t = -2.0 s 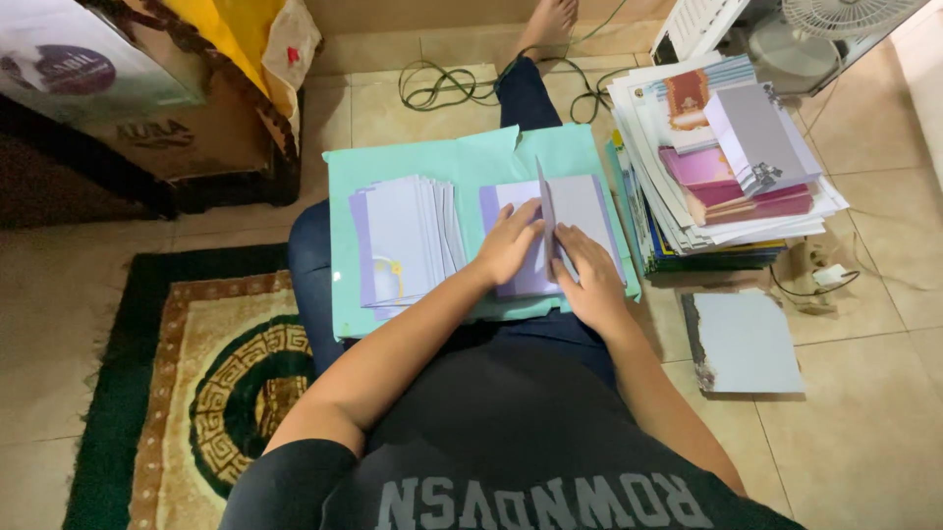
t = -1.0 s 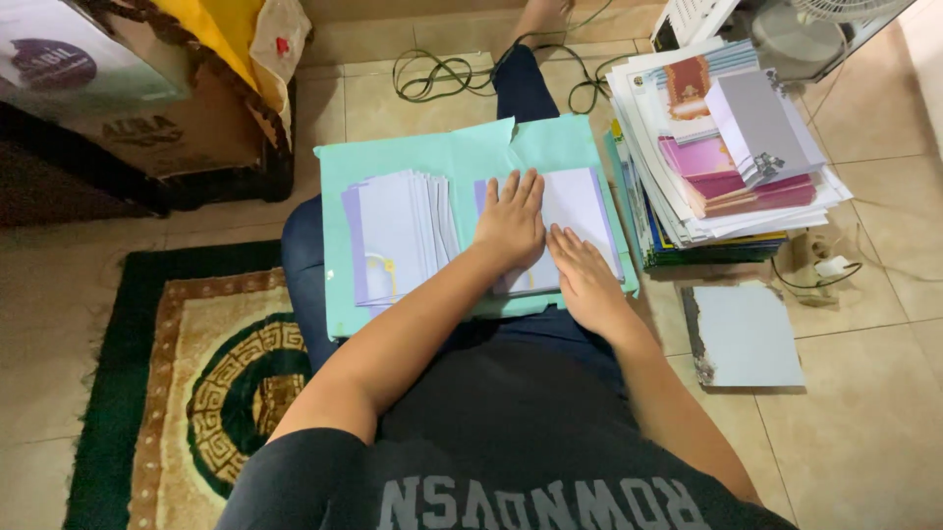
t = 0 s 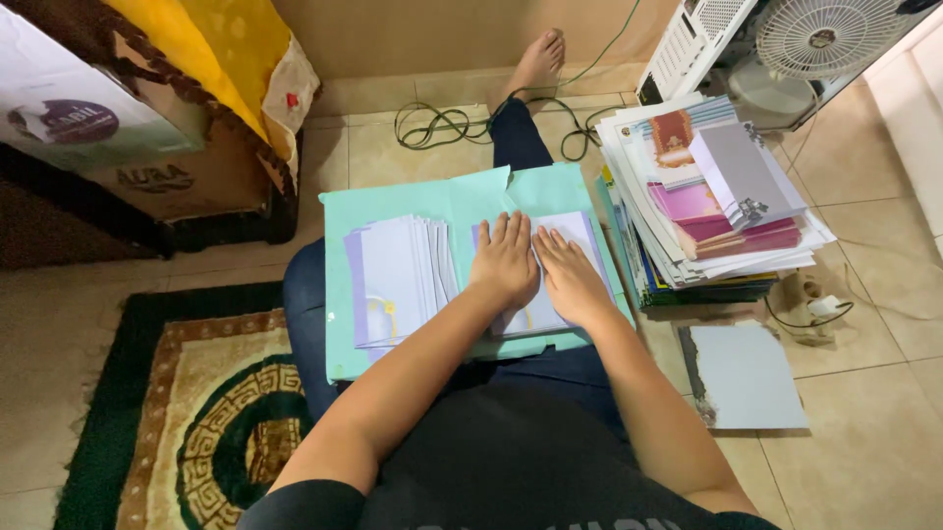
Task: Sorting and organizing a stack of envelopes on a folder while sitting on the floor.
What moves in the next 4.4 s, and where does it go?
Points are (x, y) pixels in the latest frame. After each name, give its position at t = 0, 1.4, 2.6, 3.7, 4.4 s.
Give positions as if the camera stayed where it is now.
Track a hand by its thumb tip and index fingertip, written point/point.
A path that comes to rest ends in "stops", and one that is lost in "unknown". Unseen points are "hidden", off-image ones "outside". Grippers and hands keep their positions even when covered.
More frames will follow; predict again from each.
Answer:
right hand: (550, 273)/(535, 239) (550, 277)/(540, 244) (550, 272)/(541, 237) (555, 294)/(542, 260) (549, 280)/(536, 247)

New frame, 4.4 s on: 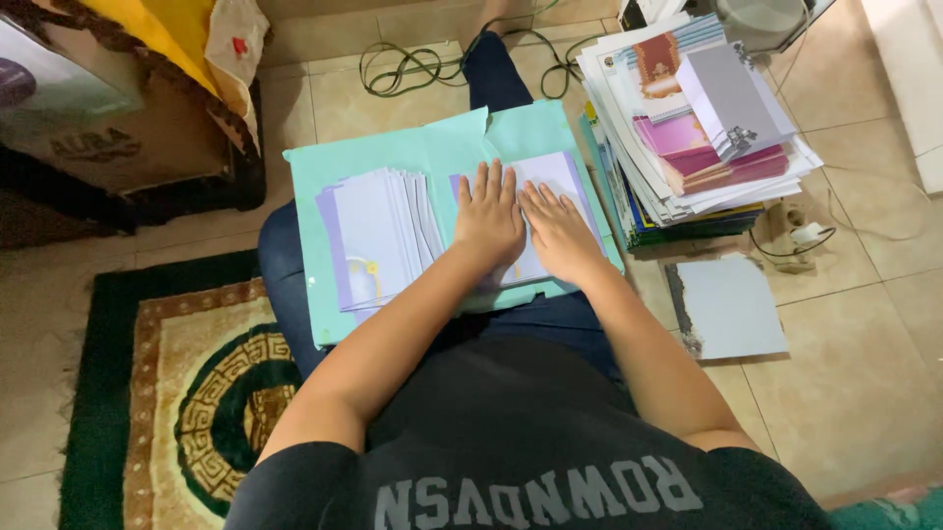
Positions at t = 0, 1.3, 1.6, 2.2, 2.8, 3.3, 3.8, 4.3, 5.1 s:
lavender and white folding envelope card: (494, 227) (492, 226) (493, 225) (378, 232) (364, 241) stops
lavender and white folding envelope card: hidden hidden hidden (517, 220) (517, 220) (518, 221) (517, 222) (501, 223) (493, 228)
left hand: (516, 208)/(510, 173) (524, 298)/(539, 241) (489, 277)/(530, 244) (468, 268)/(483, 234) (532, 241)/(525, 201) (540, 230)/(525, 203) (530, 209)/(520, 204) (506, 215)/(519, 204) (515, 205)/(511, 171)
right hand: (534, 228)/(518, 195) (551, 213)/(542, 182) (550, 212)/(542, 184) (545, 214)/(543, 184) (567, 219)/(588, 199) (552, 221)/(551, 196) (562, 222)/(552, 199) (535, 232)/(520, 206) (541, 247)/(518, 214)

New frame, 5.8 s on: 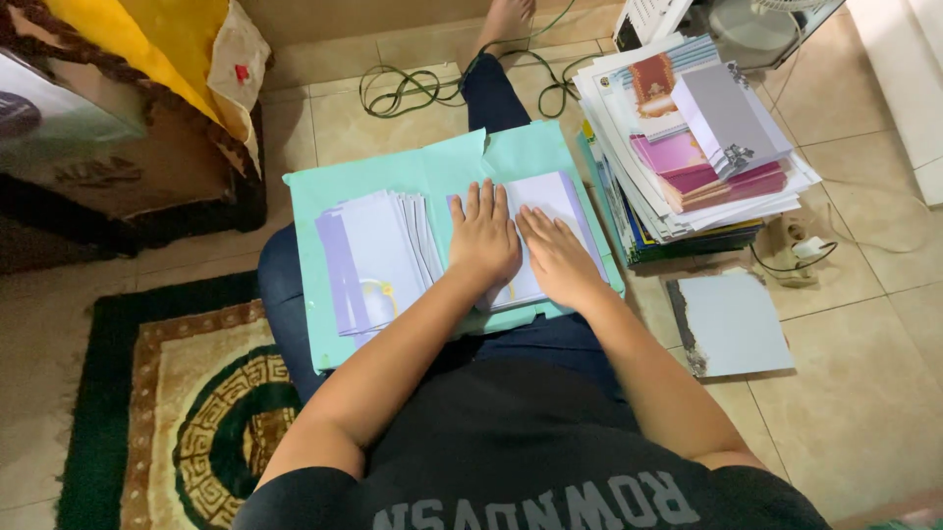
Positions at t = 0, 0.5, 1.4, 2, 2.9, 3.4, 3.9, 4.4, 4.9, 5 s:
lavender and white folding envelope card: (489, 247) (487, 248) (490, 246) (488, 247) (486, 247) (488, 246) (489, 246) (486, 250) (367, 265) (364, 262)
left hand: (510, 223)/(500, 190) (510, 224)/(501, 190) (513, 214)/(498, 182) (506, 217)/(496, 183) (510, 229)/(499, 193) (512, 244)/(499, 208) (519, 251)/(510, 215) (507, 314)/(531, 296) (409, 318)/(425, 288) (426, 316)/(435, 281)
right hand: (535, 251)/(517, 218) (538, 265)/(521, 232) (533, 252)/(521, 218) (542, 269)/(517, 237) (533, 248)/(513, 213) (537, 259)/(519, 225) (518, 212)/(503, 181) (560, 245)/(559, 211) stops

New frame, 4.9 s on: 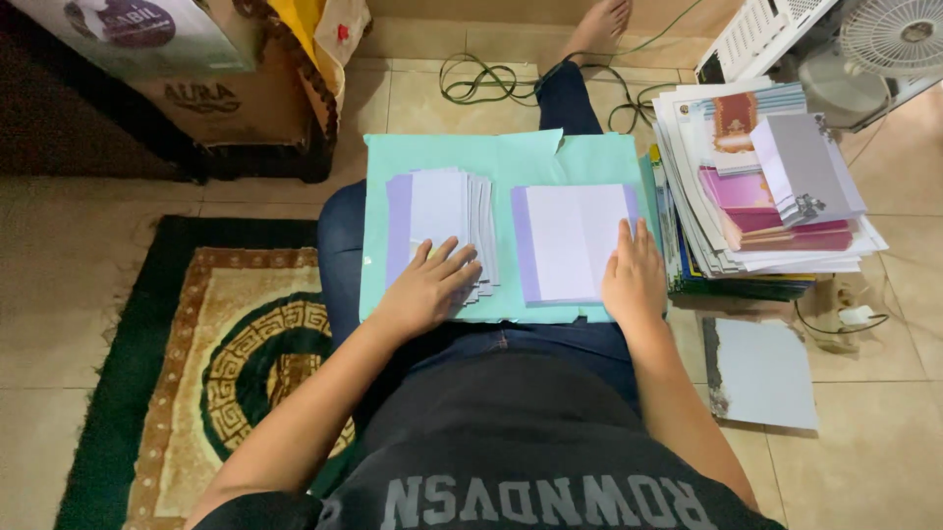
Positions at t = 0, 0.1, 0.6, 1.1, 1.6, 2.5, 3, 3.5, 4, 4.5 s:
lavender and white folding envelope card: (576, 243) (576, 243) (576, 243) (589, 243) (571, 242) (561, 240) (553, 243) stops
left hand: (458, 290)/(481, 264) (477, 291)/(492, 260) (566, 257)/(551, 214) (587, 273)/(606, 249) (593, 247)/(596, 235) (576, 248)/(559, 184) (586, 225)/(579, 186) (581, 220)/(579, 185) (578, 218)/(575, 184) (574, 218)/(571, 183)
right hand: (618, 255)/(624, 223) (618, 252)/(625, 221) (637, 251)/(654, 231) (662, 236)/(645, 223) (619, 246)/(601, 227) (600, 267)/(587, 237) (602, 270)/(591, 232) (601, 271)/(588, 238) (597, 245)/(588, 208) (588, 217)/(576, 183)

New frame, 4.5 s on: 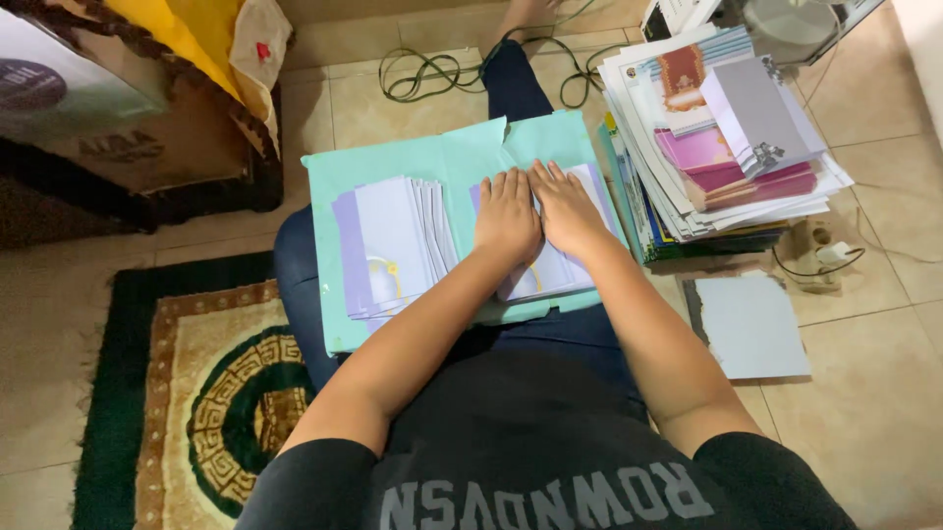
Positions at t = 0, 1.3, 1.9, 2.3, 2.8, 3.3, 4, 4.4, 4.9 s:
lavender and white folding envelope card: (511, 238) (515, 237) (514, 238) (515, 239) (523, 245) (402, 240) (395, 266) (368, 268) (368, 268)
left hand: (531, 209)/(522, 173) (536, 205)/(527, 172) (540, 210)/(526, 173) (552, 268)/(546, 224) (539, 306)/(557, 256) (422, 287)/(428, 247) (417, 282)/(400, 250) (411, 275)/(397, 248) (401, 269)/(387, 244)
right hand: (547, 204)/(529, 172) (557, 237)/(544, 199) (568, 262)/(542, 233) (550, 210)/(523, 180) (555, 205)/(535, 183) (548, 211)/(538, 186) stops

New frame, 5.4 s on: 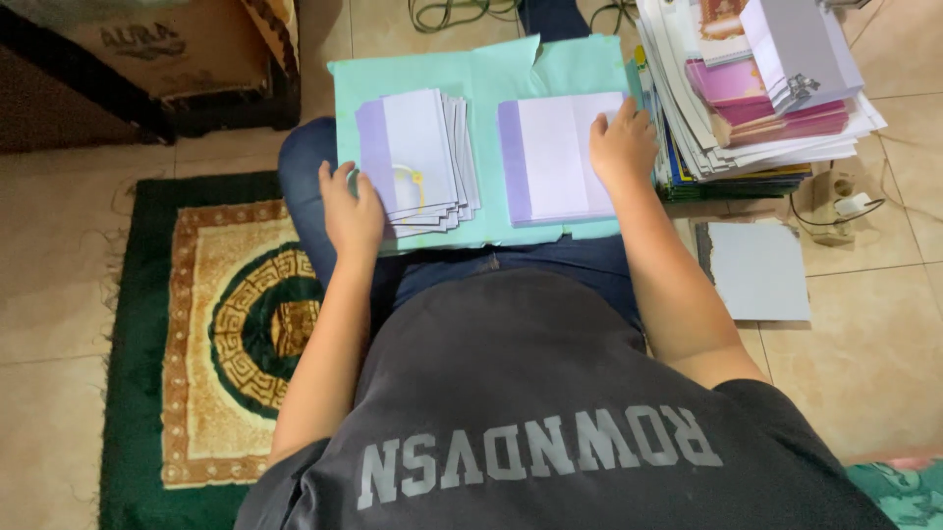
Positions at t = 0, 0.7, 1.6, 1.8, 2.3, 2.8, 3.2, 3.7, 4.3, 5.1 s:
lavender and white folding envelope card: (564, 158) (564, 158) (564, 158) (564, 158) (552, 158) (544, 158) (543, 161) (531, 162) (524, 164) (512, 173)
left hand: (359, 176)/(354, 165) (368, 194)/(338, 168) (590, 191)/(578, 168) (562, 183)/(558, 150) (566, 163)/(554, 150) (558, 150)/(552, 137) (570, 168)/(557, 152) (555, 151)/(550, 146) (515, 139)/(522, 151) (539, 154)/(545, 119)
right hand: (603, 115)/(631, 100) (574, 126)/(606, 105) (574, 133)/(609, 109) (573, 135)/(606, 113) (593, 148)/(579, 161) (568, 170)/(570, 166) (587, 152)/(583, 141) (559, 176)/(558, 141) (555, 172)/(547, 140) (566, 214)/(542, 176)

